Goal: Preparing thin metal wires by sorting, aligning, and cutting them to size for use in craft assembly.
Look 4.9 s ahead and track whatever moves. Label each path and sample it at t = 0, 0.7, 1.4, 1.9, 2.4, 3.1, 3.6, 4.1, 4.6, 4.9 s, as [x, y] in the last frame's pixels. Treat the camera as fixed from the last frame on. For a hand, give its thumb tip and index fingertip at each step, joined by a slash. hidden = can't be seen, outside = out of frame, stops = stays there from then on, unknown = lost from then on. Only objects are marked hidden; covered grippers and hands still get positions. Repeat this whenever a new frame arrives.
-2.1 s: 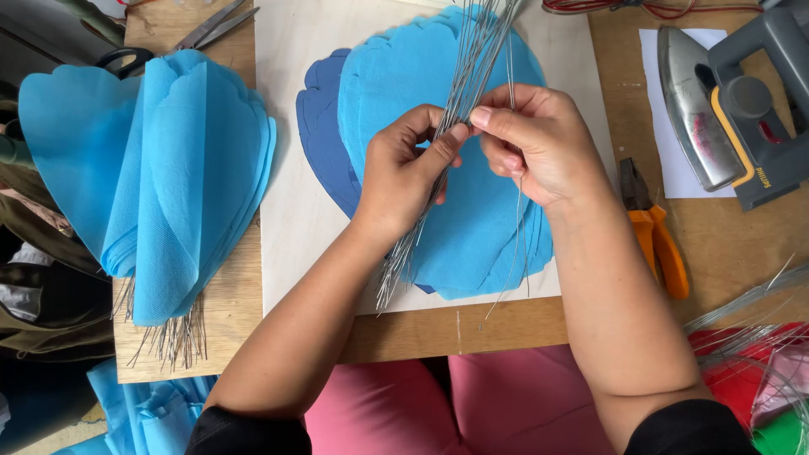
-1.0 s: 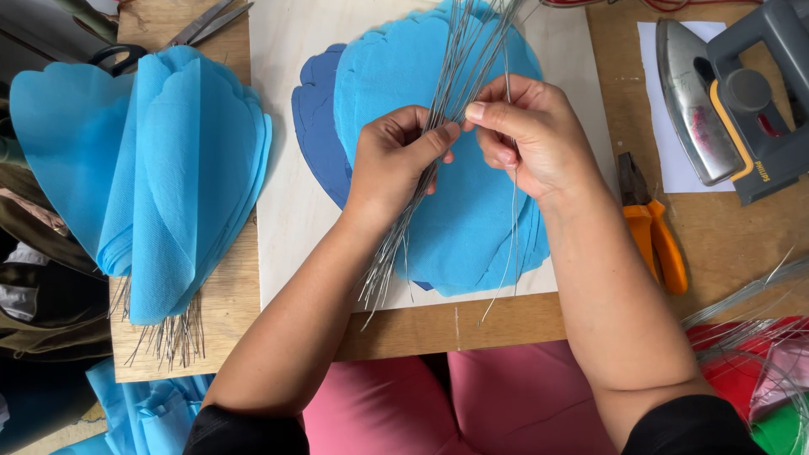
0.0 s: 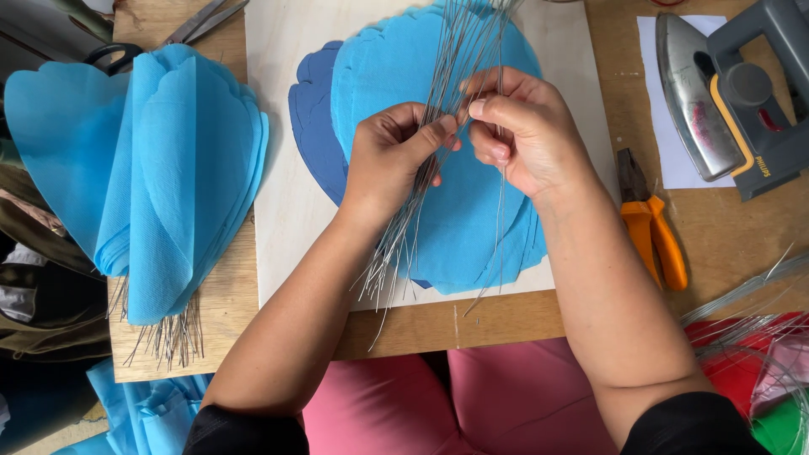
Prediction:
bundle of thin metal wires: [437, 133] [439, 132] [442, 133] [446, 134] [449, 133] [456, 133] [460, 133] [464, 136] stops
right hand: [473, 108]/[469, 95] [476, 102]/[484, 103] [471, 94]/[481, 101] [474, 84]/[475, 83] [468, 89]/[477, 94] [476, 90]/[482, 89] [466, 95]/[471, 95] [460, 101]/[470, 103] stops

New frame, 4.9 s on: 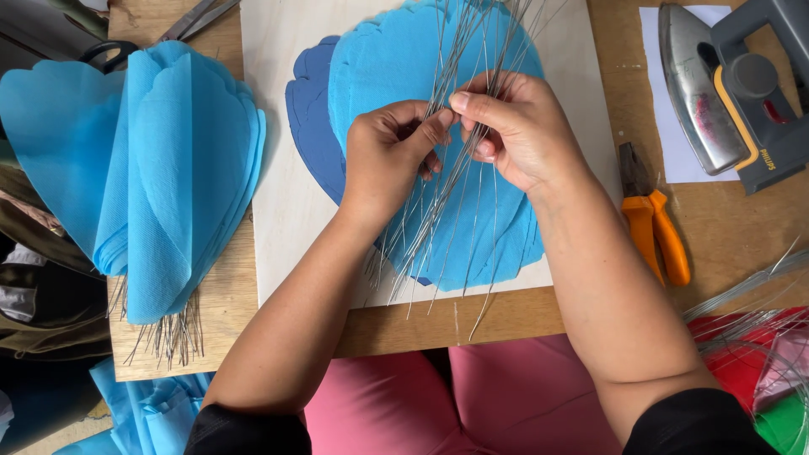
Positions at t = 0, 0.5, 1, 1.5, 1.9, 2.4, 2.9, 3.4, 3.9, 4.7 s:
bundle of thin metal wires: [469, 133] [470, 133] [470, 134] [471, 137] [476, 138] [479, 139] [479, 139] [486, 139] [483, 139] [491, 141]
left hand: [449, 113]/[446, 139] [446, 112]/[441, 142] [451, 116]/[457, 137] [443, 111]/[456, 128] [441, 110]/[454, 116] [444, 109]/[460, 125] [443, 109]/[456, 124] [447, 112]/[462, 123] stops
right hand: [454, 97]/[466, 100] [458, 99]/[476, 102] [455, 95]/[462, 98] [452, 106]/[456, 102] [465, 102]/[464, 101] [455, 92]/[462, 99] [454, 93]/[461, 95] [458, 83]/[467, 89] [466, 86]/[474, 87] [456, 85]/[466, 89]

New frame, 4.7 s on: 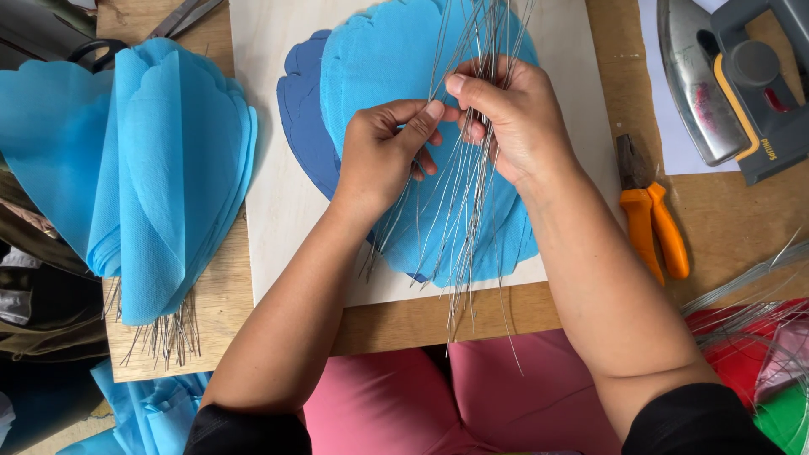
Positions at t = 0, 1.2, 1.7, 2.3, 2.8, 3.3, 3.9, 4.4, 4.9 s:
bundle of thin metal wires: [484, 135] [485, 134] [490, 131] [490, 133] [462, 120] [559, 110] [461, 120] outside [408, 9]
thin metal wire strand: hidden hidden hidden hidden hidden [370, 98] [396, 105] [377, 99] [356, 92]
left hand: [439, 105]/[455, 115] [437, 106]/[453, 111] [447, 110]/[455, 130] [447, 112]/[458, 121] [423, 114]/[434, 114] [364, 81]/[381, 83] [390, 88]/[399, 109] [345, 80]/[365, 74] [383, 87]/[383, 55]
right hand: [448, 79]/[458, 82] [458, 77]/[466, 81] [460, 62]/[470, 68] [458, 69]/[468, 77] [453, 72]/[444, 61] outside outside outside outside

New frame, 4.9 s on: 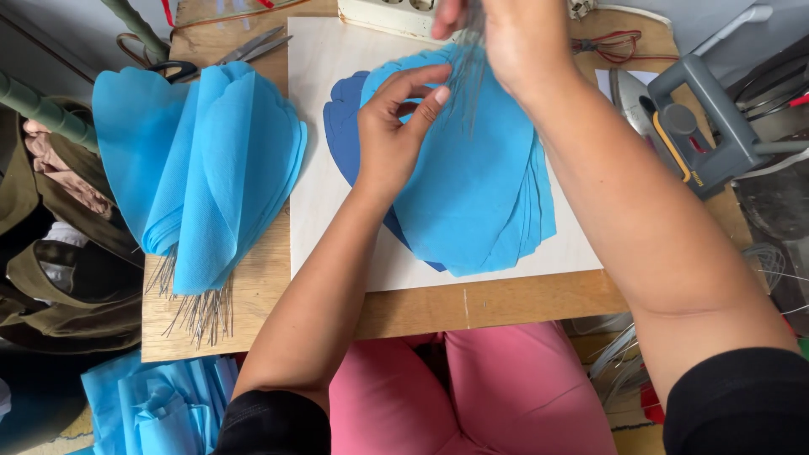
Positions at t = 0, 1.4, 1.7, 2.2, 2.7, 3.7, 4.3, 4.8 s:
bundle of thin metal wires: [470, 44] hidden hidden [444, 71] stops
thin metal wire strand: [423, 97] [395, 76] [377, 70] [406, 84] [427, 152] [479, 320] [600, 277] [575, 281]
left hand: [444, 95]/[446, 73] [398, 73]/[399, 85] [378, 64]/[381, 73] [398, 67]/[396, 71] [463, 312]/[451, 308] [473, 317]/[495, 305] [582, 292]/[596, 271] [569, 275]/[566, 247]
right hand: outside/[437, 23] [460, 33]/[484, 44] unknown

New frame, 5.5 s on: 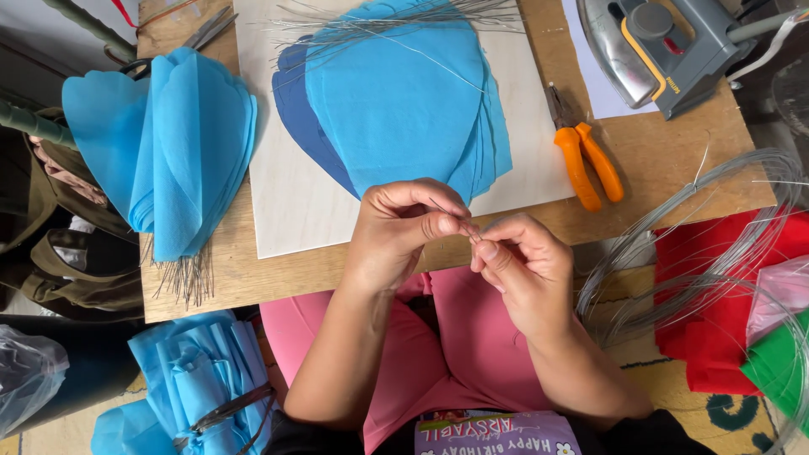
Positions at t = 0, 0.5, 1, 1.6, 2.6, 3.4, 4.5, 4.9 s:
thin metal wire strand: [465, 225] [453, 232] [470, 210] [460, 200] [459, 202] [430, 180] [330, 191] [369, 222]
left hand: [465, 223]/[461, 212] [456, 218]/[449, 218] [471, 213]/[459, 201] [458, 195]/[451, 180] [453, 191]/[449, 184] [432, 182]/[427, 177] [422, 203]/[422, 215] [483, 216]/[480, 213]
right hand: [480, 242]/[477, 245] [465, 252]/[465, 255] [474, 222]/[469, 227] [468, 213]/[464, 215] [465, 214]/[462, 214] [467, 206]/[458, 205] [524, 214]/[510, 220] [513, 208]/[506, 222]

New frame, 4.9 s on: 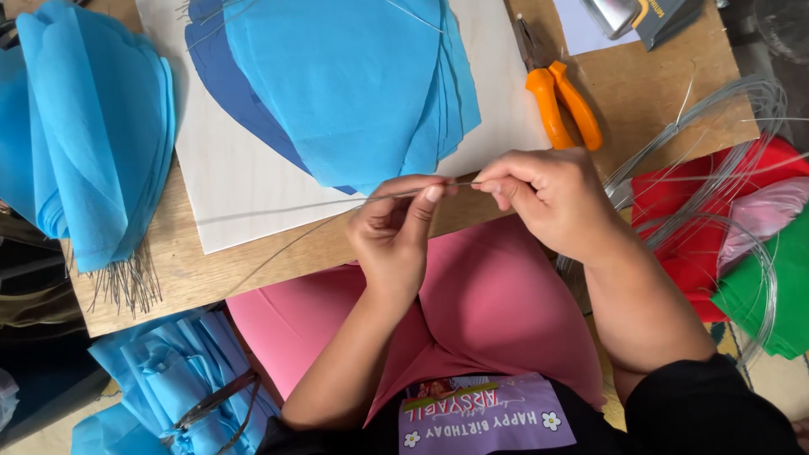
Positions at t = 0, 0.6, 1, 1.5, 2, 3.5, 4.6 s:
thin metal wire strand: [316, 209] [342, 204] [336, 217] [342, 236] [342, 231] [330, 233] [407, 246]
orange-handled pliers: [549, 82] [549, 82] [549, 82] [549, 82] [546, 79] [503, 258] [516, 244]
left hand: [449, 188]/[445, 185] [451, 174]/[454, 180] [454, 177]/[455, 184] [457, 185]/[457, 191] [440, 186]/[443, 188] [417, 184]/[420, 186] [442, 210]/[457, 208]
right hand: [483, 175]/[476, 192] [488, 169]/[481, 171] [490, 174]/[485, 168] [499, 174]/[492, 173] [537, 121]/[594, 95] [529, 281]/[501, 276] [528, 270]/[516, 281]

